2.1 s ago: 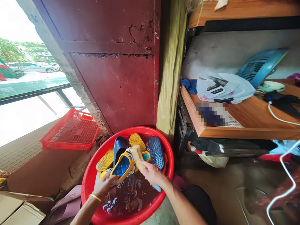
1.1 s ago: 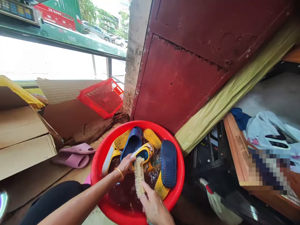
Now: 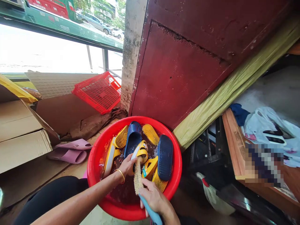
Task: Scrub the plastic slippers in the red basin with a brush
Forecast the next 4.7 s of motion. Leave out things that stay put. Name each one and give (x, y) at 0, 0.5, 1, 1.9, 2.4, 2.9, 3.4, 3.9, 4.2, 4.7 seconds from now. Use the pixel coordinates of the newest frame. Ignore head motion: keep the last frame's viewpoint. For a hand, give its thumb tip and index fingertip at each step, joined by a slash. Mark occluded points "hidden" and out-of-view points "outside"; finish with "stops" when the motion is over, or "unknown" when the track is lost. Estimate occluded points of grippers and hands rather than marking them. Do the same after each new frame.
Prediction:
scrub brush with blue handle: (142, 189) (141, 186) (149, 182) (145, 160) (155, 166) (140, 187) (152, 171) (152, 167) (149, 177) (151, 167)
yellow slipper with blue insole: (140, 154) (138, 153) (136, 156) (140, 166) (139, 164) (142, 163) (138, 166) (139, 166) (139, 168) (143, 164)
left hand: (138, 158)/(138, 155) (137, 157)/(137, 153) (135, 161)/(136, 157) (131, 175)/(139, 166) (131, 181)/(133, 164) (130, 172)/(132, 162) (128, 173)/(130, 164) (139, 171)/(138, 168) (133, 182)/(135, 168) (136, 182)/(139, 161)
right hand: (138, 188)/(135, 188) (138, 183)/(134, 182) (147, 187)/(144, 175) (147, 174)/(146, 163) (156, 171)/(155, 163) (144, 198)/(137, 189) (149, 175)/(147, 168) (153, 172)/(152, 163) (147, 180)/(146, 170) (149, 171)/(150, 160)

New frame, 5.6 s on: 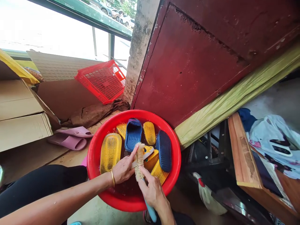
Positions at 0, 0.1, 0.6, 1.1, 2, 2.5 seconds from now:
scrub brush with blue handle: (141, 174) (146, 164) (148, 164) (143, 159) (143, 164) (153, 160)
yellow slipper with blue insole: (144, 155) (142, 156) (132, 157) (133, 152) (130, 144) (133, 140)
left hand: (136, 168)/(137, 146) (136, 169)/(139, 147) (129, 145)/(130, 146) (133, 140)/(138, 144) (120, 138)/(126, 134) (123, 135)/(128, 131)
right hand: (141, 179)/(139, 166) (147, 173)/(145, 161) (146, 168)/(145, 158) (141, 167)/(142, 156) (144, 164)/(145, 154) (151, 166)/(150, 156)

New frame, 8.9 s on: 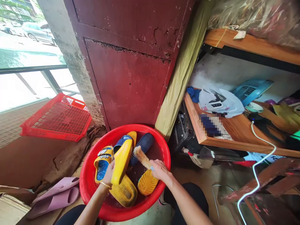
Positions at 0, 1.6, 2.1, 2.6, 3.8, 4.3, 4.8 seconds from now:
scrub brush with blue handle: (144, 160) (137, 159) (136, 157) (135, 155) (147, 155) (155, 145) hidden
yellow slipper with teal insole: (148, 182) (125, 159) (125, 162) hidden (96, 160) (98, 163) (98, 163)
plain yellow slipper: (122, 160) (108, 152) (108, 152) (108, 152) (108, 152) (108, 152) hidden
navy blue slipper: (122, 143) (122, 143) (122, 143) (122, 143) (122, 143) (119, 150) (117, 157)
left hand: (118, 158)/(120, 155) (122, 161)/(122, 154) (125, 162)/(122, 154) unknown
right hand: (154, 171)/(150, 164) (130, 172)/(134, 165) unknown

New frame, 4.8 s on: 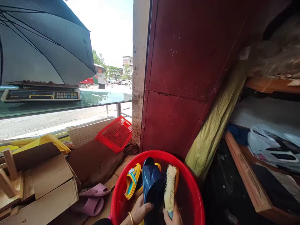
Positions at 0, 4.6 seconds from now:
navy blue slipper: (150, 181) (141, 180)
left hand: (155, 208)/(158, 195) (147, 223)/(152, 206)

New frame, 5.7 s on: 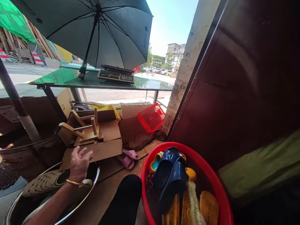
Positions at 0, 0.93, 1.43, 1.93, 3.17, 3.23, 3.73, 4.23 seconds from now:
scrub brush with blue handle: hidden (194, 203) (192, 204) (189, 205) (184, 204) (187, 203) (194, 198) hidden
navy blue slipper: (174, 184) (174, 176) (177, 181) (178, 179) (174, 186) (177, 184) (176, 188) (173, 191)

